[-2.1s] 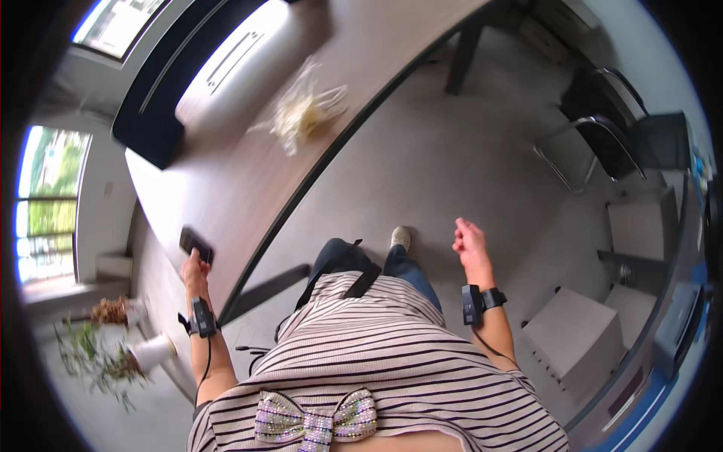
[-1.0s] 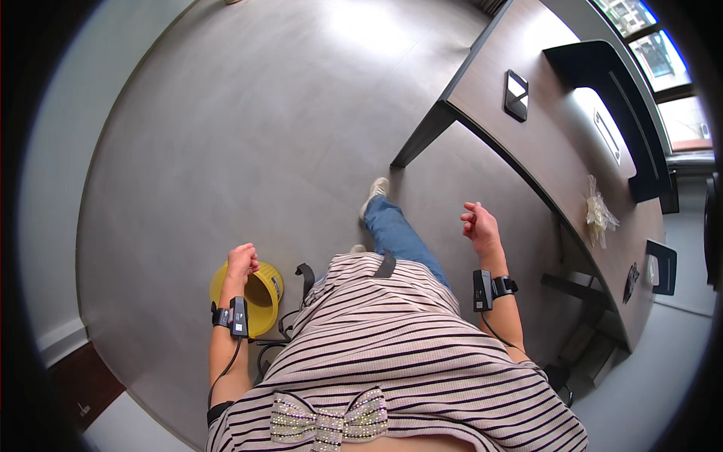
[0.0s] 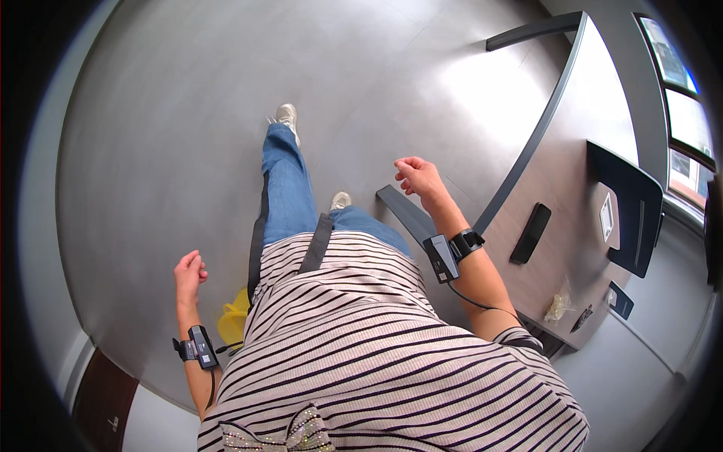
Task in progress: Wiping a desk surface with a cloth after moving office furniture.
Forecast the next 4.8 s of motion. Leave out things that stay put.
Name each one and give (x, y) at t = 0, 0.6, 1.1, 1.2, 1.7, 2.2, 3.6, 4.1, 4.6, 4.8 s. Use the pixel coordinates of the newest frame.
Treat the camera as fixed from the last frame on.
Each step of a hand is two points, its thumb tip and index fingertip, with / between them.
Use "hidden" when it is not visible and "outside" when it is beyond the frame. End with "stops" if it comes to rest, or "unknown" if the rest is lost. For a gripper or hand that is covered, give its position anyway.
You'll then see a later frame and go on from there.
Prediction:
left hand: (199, 258)/(199, 253) (177, 248)/(178, 243) (198, 237)/(199, 233) (201, 234)/(201, 229) (214, 257)/(212, 252) (198, 195)/(194, 189) (176, 229)/(171, 220) (161, 215)/(156, 205) (146, 184)/(142, 175) (148, 160)/(145, 150)
right hand: (400, 163)/(398, 168) (412, 181)/(409, 184) (419, 188)/(417, 190) (420, 188)/(417, 191) (432, 158)/(425, 163) (445, 120)/(435, 125) (485, 133)/(481, 132) (474, 149)/(499, 140) (442, 169)/(474, 167) (434, 164)/(459, 164)

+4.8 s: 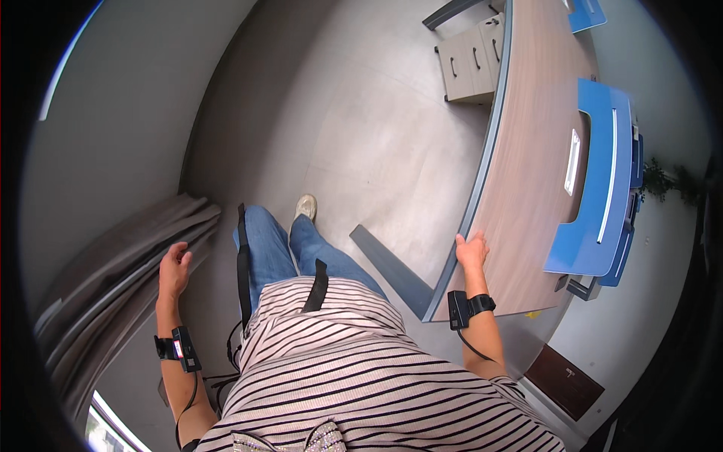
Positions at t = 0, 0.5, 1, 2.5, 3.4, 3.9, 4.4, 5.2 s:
left hand: (188, 254)/(183, 245) (196, 186)/(192, 177) (236, 120)/(236, 111) (383, 107)/(371, 100) (459, 240)/(460, 238) (468, 211)/(467, 204) (513, 219)/(512, 214) (519, 128)/(517, 130)
right hand: (458, 238)/(481, 232) (412, 215)/(416, 211) (399, 243)/(402, 242) (326, 266)/(312, 259) (337, 314)/(334, 310) (455, 319)/(453, 318) (485, 313)/(483, 313) (549, 238)/(547, 239)

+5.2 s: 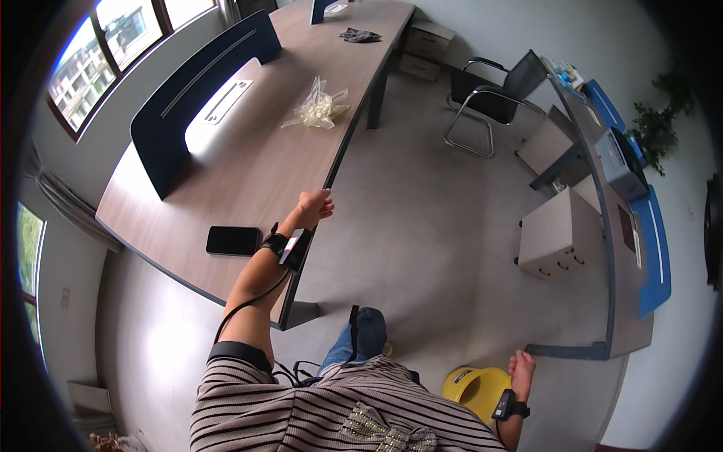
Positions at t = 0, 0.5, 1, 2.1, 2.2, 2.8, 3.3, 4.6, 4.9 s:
larger crumpled translucent plastic bag: (322, 106) (322, 106) (326, 109) (516, 233) (515, 228) (526, 265) (529, 310) (560, 225) (573, 256)
smaller crumpled translucent plastic bag: (310, 116) (310, 116) (310, 116) (310, 116) (310, 116) (310, 116) (256, 137) (579, 230) (589, 270)
left hand: (331, 192)/(331, 197) (252, 179)/(255, 187) (315, 125)/(312, 124) (519, 292)/(529, 281) (516, 290)/(526, 279) (306, 161)/(303, 158) (236, 151)/(235, 157) (539, 267)/(555, 262) (548, 265)/(563, 264)
right hand: (518, 352)/(516, 354) (488, 349)/(486, 350) (528, 283)/(522, 287) (534, 272)/(523, 271) (531, 271)/(522, 269) (557, 274)/(558, 271) (565, 307)/(565, 303) (563, 257)/(568, 259) (578, 295)/(582, 301)

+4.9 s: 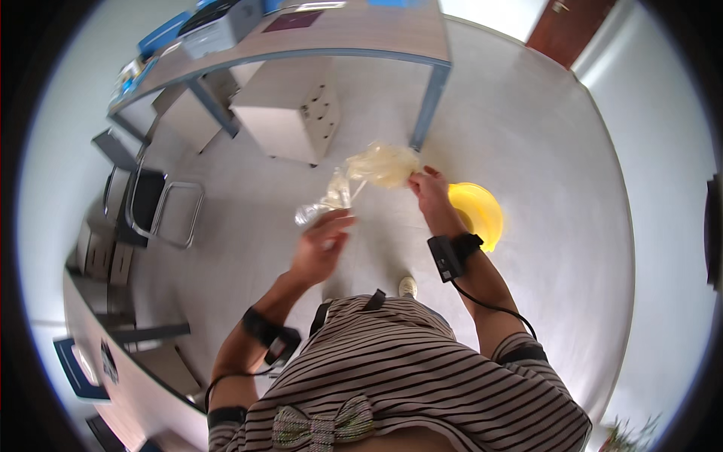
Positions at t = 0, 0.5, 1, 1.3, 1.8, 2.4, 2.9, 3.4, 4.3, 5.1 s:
larger crumpled translucent plastic bag: (361, 176) (510, 240) (227, 416) stops
smaller crumpled translucent plastic bag: (387, 165) (529, 239) hidden hidden hidden hidden hidden hidden hidden hidden
dark gray checked cloth: (110, 362) (110, 362) (110, 362) (110, 362) (110, 362) (110, 362) (110, 362) (161, 325) (144, 282) (87, 213)
left hand: (342, 234)/(350, 219) (250, 255)/(250, 247) (295, 280)/(291, 273) (333, 292)/(328, 283) (296, 355)/(297, 354) (264, 364)/(273, 360) (197, 329)/(189, 344) (186, 347)/(185, 372) (184, 313)/(177, 332) (108, 233)/(94, 239)
right hand: (409, 177)/(421, 168) (538, 239)/(538, 237) (548, 289)/(546, 294) (482, 260)/(480, 261) (417, 189)/(420, 193) (352, 205)/(353, 218) (295, 192)/(296, 201) (319, 160)/(319, 166) (245, 156)/(247, 159) (226, 152)/(229, 155)

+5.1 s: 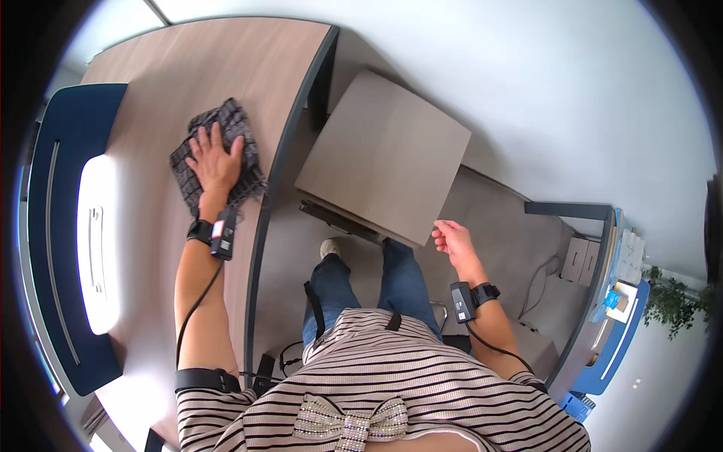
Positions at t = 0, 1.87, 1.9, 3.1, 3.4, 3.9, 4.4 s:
dark gray checked cloth: (217, 158) (220, 196) stops
beige rolling drawer cabinet: (383, 158) (367, 196) (371, 195) (358, 182) (358, 182) (373, 169) (617, 174)
left hand: (236, 140)/(212, 124) (310, 243)/(308, 247) (309, 239)/(306, 243) (341, 246)/(317, 243) (338, 230)/(312, 234) (335, 238)/(319, 238) (304, 319)/(306, 316)
right hand: (438, 222)/(435, 224) (436, 249)/(452, 249) (428, 255)/(443, 255) (426, 190)/(426, 197) (422, 158)/(425, 172) (417, 138)/(421, 150) (368, 219)/(371, 218)

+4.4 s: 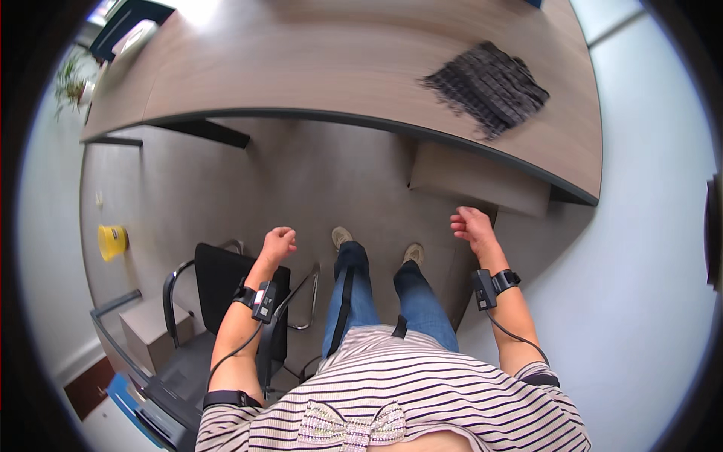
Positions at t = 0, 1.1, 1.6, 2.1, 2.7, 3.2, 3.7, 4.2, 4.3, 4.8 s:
black office chair with chrome frame: (220, 322) (220, 322) (220, 322) (365, 178) (398, 165) (487, 163) (676, 212) (653, 196) (636, 190) (632, 230)
left hand: (293, 231)/(293, 231) (249, 258)/(247, 255) (189, 221)/(186, 229) (240, 164)/(265, 174) (306, 151)/(314, 142) (443, 145)/(444, 141) (650, 159)/(644, 161) (626, 172)/(614, 175) (617, 187)/(597, 189) (599, 143)/(623, 132)
right hand: (462, 208)/(457, 209) (459, 245)/(458, 246) (483, 224)/(479, 236) (460, 254)/(452, 264) (473, 221)/(468, 226) (545, 237)/(536, 240) (612, 277)/(610, 274) (633, 265)/(647, 234) (621, 279)/(631, 237) (600, 297)/(622, 283)

